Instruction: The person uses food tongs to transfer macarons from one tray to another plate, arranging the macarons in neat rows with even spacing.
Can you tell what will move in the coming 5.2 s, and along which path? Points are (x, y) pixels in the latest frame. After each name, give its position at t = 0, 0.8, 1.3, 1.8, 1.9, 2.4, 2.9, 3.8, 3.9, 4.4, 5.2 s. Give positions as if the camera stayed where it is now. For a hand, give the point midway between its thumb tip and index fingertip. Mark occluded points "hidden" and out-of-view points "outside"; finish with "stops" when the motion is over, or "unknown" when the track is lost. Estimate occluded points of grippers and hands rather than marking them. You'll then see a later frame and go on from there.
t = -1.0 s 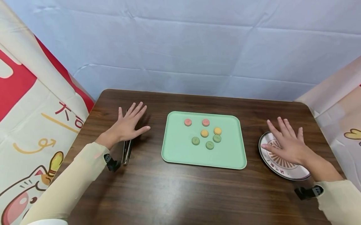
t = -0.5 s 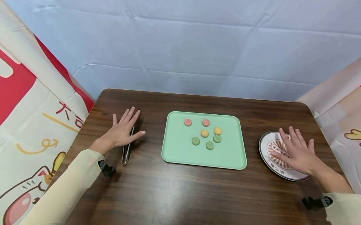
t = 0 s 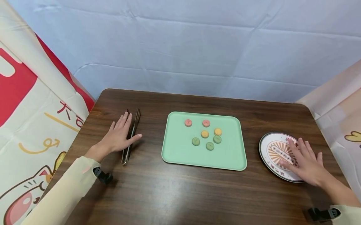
metal food tongs: (130, 135) (130, 135) (129, 133) (125, 129) (125, 128) (124, 127) (123, 125) (125, 122) (126, 121) (128, 121) (138, 120)
left hand: (140, 124) (134, 131) (133, 133) (130, 133) (130, 132) (128, 130) (128, 127) (131, 123) (132, 123) (135, 121) (143, 121)
right hand: (288, 149) (296, 157) (298, 162) (299, 163) (297, 162) stops

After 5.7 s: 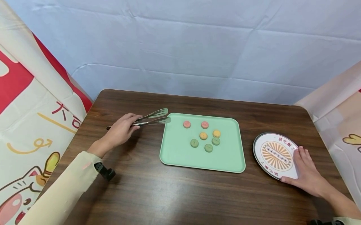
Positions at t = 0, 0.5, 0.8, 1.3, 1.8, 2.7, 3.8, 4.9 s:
metal food tongs: (140, 122) (147, 120) (152, 121) (156, 122) (160, 123) (166, 123) stops
left hand: (146, 121) (153, 121) (157, 120) (162, 122) (165, 123) (171, 123) stops

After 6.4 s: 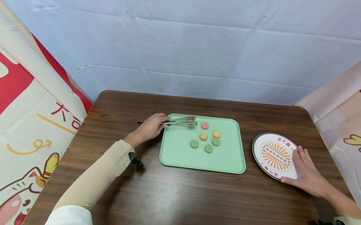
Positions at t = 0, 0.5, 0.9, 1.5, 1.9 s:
metal food tongs: (169, 122) (172, 120) (178, 119) (189, 118) (196, 118)
pink macaron: (191, 121) (195, 120) (200, 119) (211, 119) (219, 120)
left hand: (174, 123) (177, 121) (182, 120) (193, 118) (199, 118)

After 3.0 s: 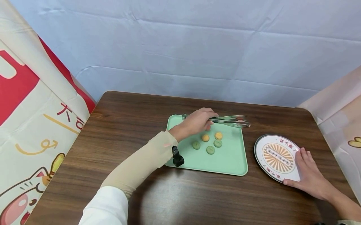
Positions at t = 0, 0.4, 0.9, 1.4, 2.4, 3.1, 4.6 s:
metal food tongs: (217, 119) (225, 121) (232, 123) (242, 125) (259, 132) (269, 137) (269, 142)
pink macaron: (241, 122) (249, 124) (257, 127) (267, 129) (284, 136) (293, 142) (287, 147)
left hand: (220, 119) (227, 122) (235, 124) (244, 126) (260, 132) (270, 137) (267, 145)

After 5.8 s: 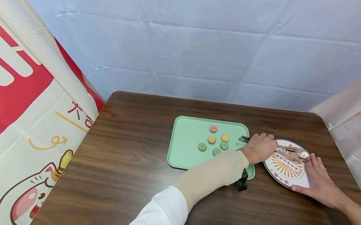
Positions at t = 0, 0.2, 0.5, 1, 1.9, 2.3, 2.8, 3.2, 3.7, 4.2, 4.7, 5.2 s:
metal food tongs: (277, 148) (277, 147) (276, 148) (274, 146) (274, 141) (271, 139) (268, 138) (264, 138) (258, 137) (247, 135) (241, 135) (236, 135)
left hand: (275, 152) (275, 151) (275, 149) (274, 146) (275, 141) (273, 138) (268, 138) (265, 139) (260, 137) (250, 135) (243, 136) (238, 135)

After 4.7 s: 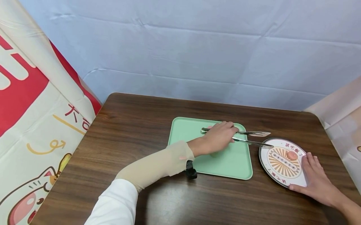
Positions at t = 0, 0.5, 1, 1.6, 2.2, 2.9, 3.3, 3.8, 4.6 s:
metal food tongs: (238, 136) (233, 135) (224, 136) (215, 135) (204, 135) (193, 135) (187, 135) (178, 137) (173, 142)
left hand: (240, 136) (235, 136) (227, 137) (218, 135) (209, 135) (197, 136) (191, 137) (183, 139) (177, 143)

